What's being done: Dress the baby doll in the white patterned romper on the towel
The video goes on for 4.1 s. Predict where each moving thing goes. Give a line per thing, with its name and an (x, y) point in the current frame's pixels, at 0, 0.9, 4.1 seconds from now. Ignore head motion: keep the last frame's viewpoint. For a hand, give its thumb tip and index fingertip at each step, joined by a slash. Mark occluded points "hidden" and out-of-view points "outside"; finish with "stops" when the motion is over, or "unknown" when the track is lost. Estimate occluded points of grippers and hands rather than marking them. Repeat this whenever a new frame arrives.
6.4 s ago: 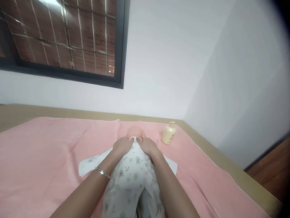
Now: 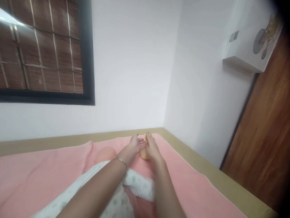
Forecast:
left hand: (139, 134)/(144, 139) (142, 133)/(147, 137) (109, 177)/(111, 154)
right hand: (148, 144)/(147, 132) (147, 143)/(146, 133) (104, 166)/(89, 166)

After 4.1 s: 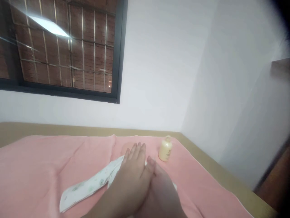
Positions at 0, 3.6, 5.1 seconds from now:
baby doll in white patterned romper: (117, 172) (117, 172) (127, 185)
left hand: (147, 164)/(145, 146) (169, 174)/(161, 151) (143, 217)/(155, 217)
right hand: (146, 153)/(134, 151) (177, 144)/(156, 141) (112, 190)/(110, 174)

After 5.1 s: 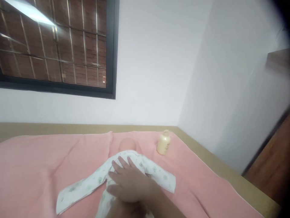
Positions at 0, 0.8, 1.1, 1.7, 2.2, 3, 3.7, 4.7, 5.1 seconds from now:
left hand: (144, 212)/(155, 210) (142, 214)/outside (143, 210)/(150, 215) (146, 214)/(149, 214) (147, 216)/(147, 217) (146, 217)/(149, 216) outside/(150, 216) (120, 154)/(119, 159) (121, 165)/(121, 163)
right hand: (111, 188)/(108, 172) (121, 171)/(120, 156) (113, 178)/(109, 169) (121, 169)/(114, 164) (122, 173)/(111, 173) (130, 172)/(125, 158) (121, 171)/(118, 159) (127, 157)/(129, 163) (130, 152)/(133, 159)

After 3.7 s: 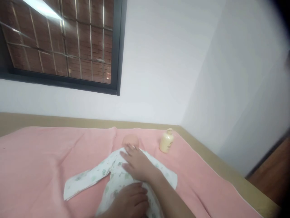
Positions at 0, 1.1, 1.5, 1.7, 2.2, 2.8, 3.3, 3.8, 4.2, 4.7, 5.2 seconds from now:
baby doll in white patterned romper: (128, 180) (127, 172) (129, 175) (128, 179) (130, 183) (128, 184) stops
left hand: (150, 211)/(152, 209) (123, 149)/(122, 153) (124, 159)/(124, 157) (125, 148)/(122, 154) (128, 151)/(124, 156) (128, 149)/(123, 156) (129, 151)/(125, 156) (130, 154)/(125, 156) (129, 151)/(126, 155) (128, 149)/(124, 156) (129, 151)/(124, 155)
right hand: (124, 165)/(121, 153) (130, 152)/(132, 158) (133, 147)/(136, 154) (133, 149)/(136, 155) (137, 149)/(137, 156) (133, 152)/(135, 156) (135, 156)/(137, 161) (136, 151)/(137, 157) (135, 149)/(137, 157) (133, 152)/(136, 161) (133, 151)/(137, 159)

